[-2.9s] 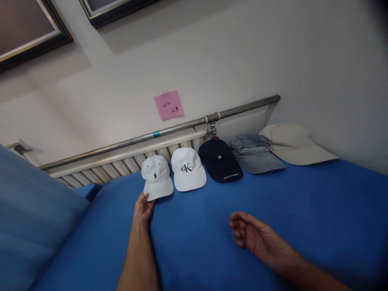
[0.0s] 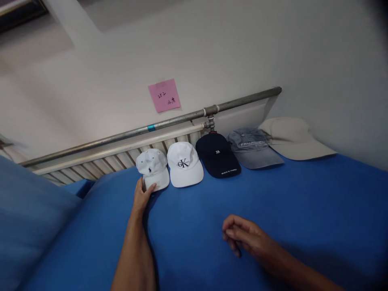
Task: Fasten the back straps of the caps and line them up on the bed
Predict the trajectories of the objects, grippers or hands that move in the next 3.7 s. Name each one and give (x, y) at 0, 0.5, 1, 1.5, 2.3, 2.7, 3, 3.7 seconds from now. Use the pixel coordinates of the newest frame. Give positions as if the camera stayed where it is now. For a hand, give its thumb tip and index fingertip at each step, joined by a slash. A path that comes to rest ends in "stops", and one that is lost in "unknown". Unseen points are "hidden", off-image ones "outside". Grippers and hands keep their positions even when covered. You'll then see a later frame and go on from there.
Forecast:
left hand: (154, 184)/(144, 177) (144, 198)/(139, 193) (205, 219)/(204, 205) (222, 222)/(226, 216) (215, 220)/(214, 217) (208, 219)/(187, 197) (198, 223)/(169, 200) (196, 224)/(167, 202)
right hand: (226, 229)/(226, 233) (224, 232)/(225, 236) (233, 242)/(231, 242) (243, 248)/(240, 244) (243, 242)/(236, 237) (269, 212)/(260, 191) (305, 207)/(309, 169) (292, 211)/(291, 173)

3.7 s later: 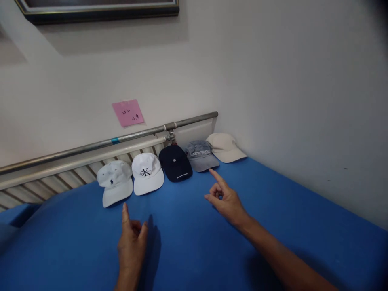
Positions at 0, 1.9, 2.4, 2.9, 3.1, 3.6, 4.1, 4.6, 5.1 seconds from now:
beige cap: (225, 147) (233, 146) (208, 148) (188, 243) (178, 228) (175, 220) (167, 227) stops
right hand: (207, 194)/(209, 169) (245, 156)/(241, 156) (223, 177)/(226, 180) unknown

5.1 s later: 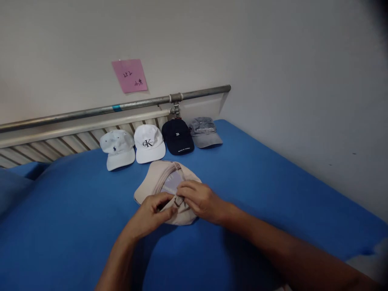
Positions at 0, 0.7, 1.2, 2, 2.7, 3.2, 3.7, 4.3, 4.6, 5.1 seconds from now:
beige cap: (169, 189) (169, 190) (168, 191) (175, 192) (162, 193) hidden hidden outside stops
left hand: (177, 207)/(180, 207) (177, 213)/(181, 210) (174, 207)/(182, 204) (135, 194)/(146, 182) (132, 207)/(135, 202) outside unknown
right hand: (185, 195)/(177, 199) (187, 199)/(189, 200) (191, 199)/(175, 196) (201, 166)/(196, 166) unknown

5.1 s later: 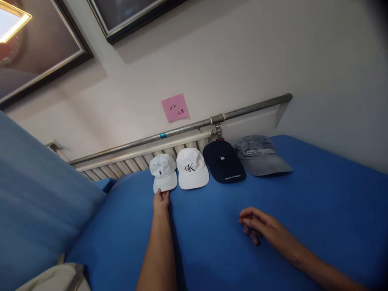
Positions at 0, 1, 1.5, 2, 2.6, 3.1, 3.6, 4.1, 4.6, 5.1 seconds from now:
white cap with small polo logo: (164, 171) (273, 273) (257, 259) (247, 260) (242, 254) (238, 252) (239, 249) (238, 250) (234, 248) (243, 254)
left hand: (157, 185)/(159, 183) (195, 215)/(190, 202) outside/(248, 274) (238, 269)/(245, 255) (243, 275)/(248, 266) (243, 274)/(249, 266) (240, 280)/(249, 261) (244, 279)/(247, 261) (242, 271)/(246, 265) (204, 236)/(211, 224)
right hand: (242, 216)/(239, 220) (280, 263)/(269, 246) (257, 238)/(256, 230) (302, 278)/(294, 279) (262, 262)/(255, 260) (268, 259)/(257, 257) (249, 268)/(235, 259) (263, 255)/(256, 251) (258, 258)/(252, 264) (277, 225)/(274, 226)

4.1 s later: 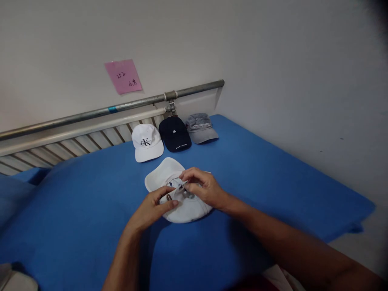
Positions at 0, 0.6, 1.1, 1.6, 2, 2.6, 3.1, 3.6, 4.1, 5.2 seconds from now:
white cap with small polo logo: (179, 192) (179, 192) (183, 194) (183, 200) hidden (32, 250) stops
white CK cap: (147, 142) (147, 142) (147, 142) (147, 142) (147, 142) (147, 142) (147, 142) (146, 145) (183, 191) (180, 191)
left hand: (177, 201)/(181, 193) (176, 198)/(180, 195) (153, 186)/(158, 177) (140, 194)/(140, 190) (1, 273)/outside (94, 236)/(94, 232) (141, 161)/(142, 160) (140, 164)/(136, 164) (154, 179)/(149, 170) (174, 192)/(176, 191)
right hand: (188, 184)/(184, 182) (187, 189)/(183, 193) (200, 166)/(199, 168) (217, 147)/(214, 148) (210, 150)/(208, 154) (202, 156)/(202, 160) (190, 164)/(190, 167) (190, 167)/(188, 168) (195, 168)/(194, 169) (181, 192)/(180, 190)

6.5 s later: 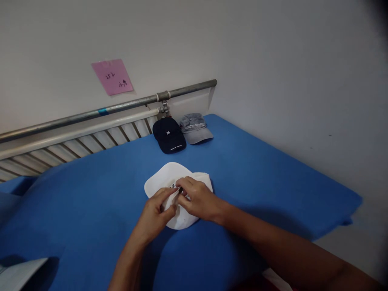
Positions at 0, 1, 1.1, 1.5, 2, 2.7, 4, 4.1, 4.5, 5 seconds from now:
white CK cap: (176, 195) (177, 200) (177, 201) (180, 201) (86, 192) outside outside stops
dark navy cap: (169, 135) (169, 135) (169, 135) (169, 135) (169, 135) (169, 135) (172, 153) (175, 158) (165, 191) (170, 189)
left hand: (176, 204)/(181, 190) (170, 198)/(170, 192) (169, 198)/(169, 192) (149, 194)/(152, 184) (88, 215)/(89, 211) (15, 269)/(18, 268) (161, 174)/(157, 173) (162, 179)/(158, 178) (131, 179)/(132, 172) (143, 204)/(143, 200)
right hand: (182, 195)/(175, 189) (183, 187)/(181, 189) (185, 183)/(183, 184) (202, 159)/(205, 159) unknown

